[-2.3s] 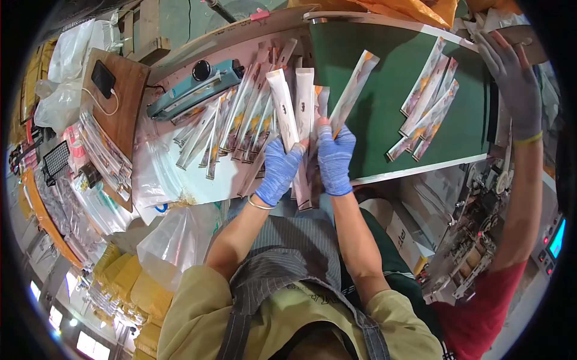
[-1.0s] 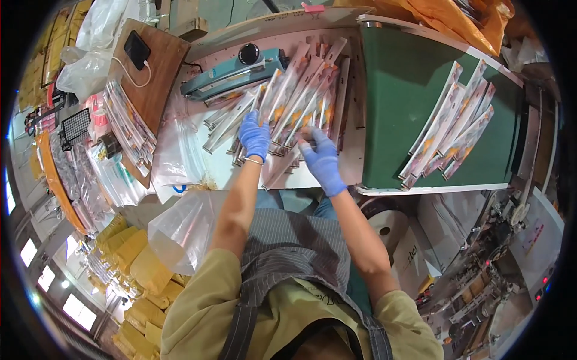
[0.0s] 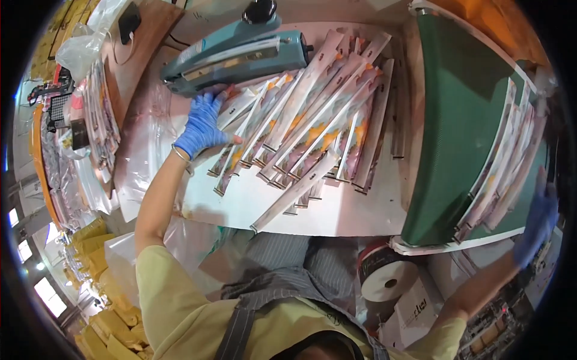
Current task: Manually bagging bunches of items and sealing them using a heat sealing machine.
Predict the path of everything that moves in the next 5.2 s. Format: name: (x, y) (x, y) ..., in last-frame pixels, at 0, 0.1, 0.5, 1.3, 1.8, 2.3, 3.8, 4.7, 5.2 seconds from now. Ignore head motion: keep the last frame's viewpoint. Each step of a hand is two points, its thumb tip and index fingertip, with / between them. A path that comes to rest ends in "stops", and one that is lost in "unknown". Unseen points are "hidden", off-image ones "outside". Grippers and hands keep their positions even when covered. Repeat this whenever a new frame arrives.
bundle of paper-wrapped chopsticks: (311, 117) (310, 117) (314, 129) (285, 223) (257, 188) (251, 224) (279, 140) stops
bundle of paper-wrapped chopsticks: (505, 157) (505, 157) (505, 157) (505, 157) (505, 157) (505, 157) (501, 105) (511, 149) (508, 167)
left hand: (239, 139)/(230, 85) (244, 134)/(231, 86) (283, 124)/(262, 108) (280, 236)/(280, 200) (242, 256)/(208, 187) (222, 271)/(204, 193) (210, 133)/(192, 124) (218, 140)/(199, 127) (116, 87)/(112, 81)
right hand: (544, 178)/(551, 164) (485, 229)/(491, 217) (301, 203)/(310, 187) (293, 232)/(295, 208) (256, 234)/(252, 191) (221, 285)/(200, 262) (496, 107)/(511, 110) (550, 173)/(549, 171) (497, 190)/(511, 184)

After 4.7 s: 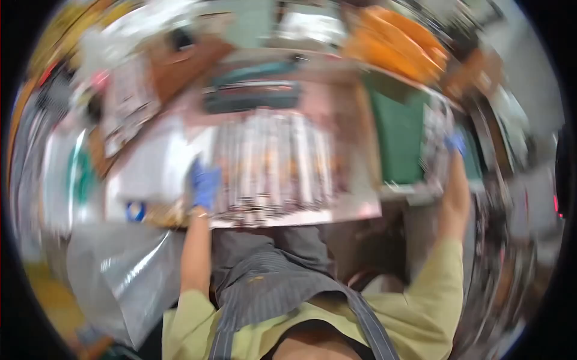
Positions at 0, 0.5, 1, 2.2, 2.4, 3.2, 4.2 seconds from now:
bundle of paper-wrapped chopsticks: (275, 166) (275, 166) (275, 166) (276, 168) (273, 169) (274, 243) (277, 241)
clear plastic bag: (153, 164) (153, 164) (153, 164) (153, 164) (153, 164) (152, 175) (154, 178)
small handful of paper-wrapped chopsticks: hidden (134, 96) (163, 112) hidden hidden hidden hidden
left hand: (226, 159)/(207, 149) (145, 89)/(140, 83) (167, 122)/(158, 115) (274, 208)/(254, 143) (268, 204)/(246, 135) (148, 184)/(145, 181) (189, 209)/(179, 190)
right hand: (472, 134)/(472, 135) (432, 147)/(439, 139) (346, 158)/(351, 143) (278, 211)/(291, 136) (278, 213)/(282, 122) (253, 193)/(246, 195) (254, 187)/(251, 193)

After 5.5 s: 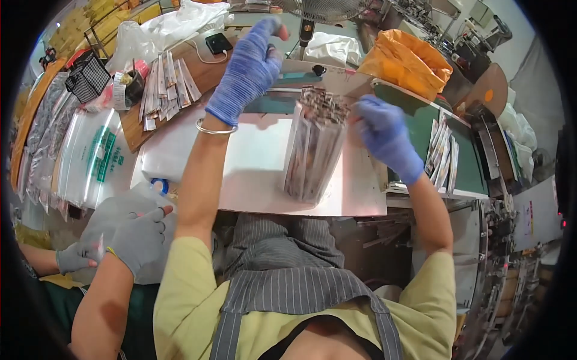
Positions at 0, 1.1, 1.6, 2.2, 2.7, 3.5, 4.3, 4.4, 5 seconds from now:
bundle of paper-wrapped chopsticks: (314, 148) (315, 155) (319, 135) (312, 141) (283, 131) (255, 155) hidden hidden hidden
clear plastic bag: (314, 144) (315, 153) (322, 125) (310, 125) (283, 129) (251, 154) hidden hidden hidden
teal heat sealer arm with black knob: (293, 76) (293, 76) (293, 76) (293, 76) (276, 81) (282, 73) stops
left hand: (275, 62)/(281, 50) (302, 124)/(298, 122) (287, 100)/(286, 89) (318, 143)/(310, 119) (271, 114)/(273, 117) (235, 144)/(235, 138) (498, 290)/(505, 290) stops
right hand: (359, 124)/(356, 123) (348, 127)/(348, 129) (380, 122)/(380, 116) (320, 87)/(322, 79) (314, 73)/(313, 74) (328, 92)/(330, 89) (464, 318)/(466, 321) stops

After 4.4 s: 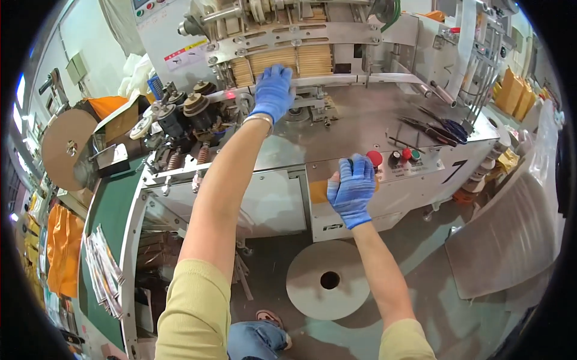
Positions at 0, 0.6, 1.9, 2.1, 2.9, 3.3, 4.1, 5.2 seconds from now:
bundle of paper-wrapped chopsticks: (103, 270) (103, 270) (103, 270) (103, 270) (108, 304) (122, 303) (138, 350) (139, 352)
right hand: (339, 173)/(346, 162) (342, 172)/(352, 162) (357, 169)/(369, 153) (353, 169)/(366, 152) (94, 308)/(93, 278) (105, 310)/(96, 283) (138, 352)/(124, 335) outside

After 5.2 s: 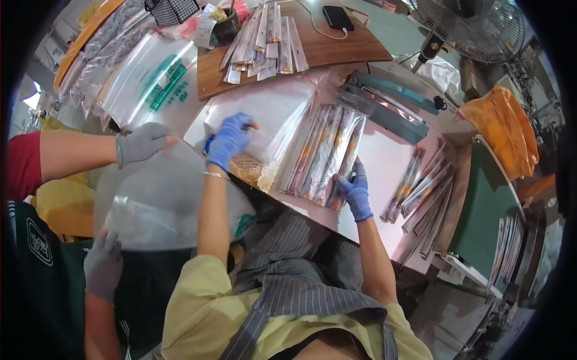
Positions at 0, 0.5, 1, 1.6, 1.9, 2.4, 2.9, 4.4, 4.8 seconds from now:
clear plastic bag: (261, 112) (264, 114) (273, 113) (300, 120) stops
left hand: (255, 134)/(255, 129) (304, 141)/(302, 131) (295, 124)/(291, 103) (301, 164)/(305, 146) (352, 207)/(354, 183) (343, 208)/(361, 232) (390, 220)/(399, 188) (406, 188)/(408, 171) (407, 190)/(409, 174)
right hand: (336, 178)/(355, 159) (305, 150)/(310, 147) (319, 169)/(320, 168) (355, 147)/(379, 133) (362, 202)/(367, 192) (368, 210)/(373, 204) (377, 216)/(380, 213) (409, 233)/(394, 215) (395, 234)/(373, 231)

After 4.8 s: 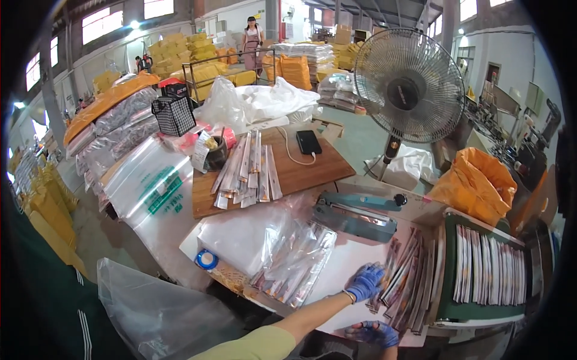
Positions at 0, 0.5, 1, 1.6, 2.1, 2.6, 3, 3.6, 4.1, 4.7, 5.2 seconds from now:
bundle of paper-wrapped chopsticks: (406, 281) (403, 278) (403, 278) (417, 278) (412, 269) (411, 274) (415, 273) (393, 279) (375, 290) (396, 276) (328, 342)
batch of paper-wrapped chopsticks: (489, 268) (489, 268) (489, 268) (485, 267) (463, 283) (469, 274) (464, 263) (393, 281) (372, 292) (390, 278) (329, 342)
left hand: (385, 282)/(385, 268) (385, 282)/(384, 268) (383, 284)/(383, 270) (383, 279)/(384, 265) (385, 287)/(389, 270) (388, 284)/(388, 270) (396, 275)/(388, 262) (400, 264)/(392, 257) (344, 332)/(351, 304) (369, 314)/(384, 248) (315, 301)/(315, 297)
right hand: (379, 322)/(357, 325) (399, 325)/(378, 327) (411, 320)/(394, 323) (498, 270)/(505, 267) (513, 284)/(519, 284) (516, 271)/(523, 275) (484, 260)/(487, 257) (401, 263)/(398, 268) (354, 332)/(375, 304) (375, 317)/(413, 257) (348, 303)/(336, 298)

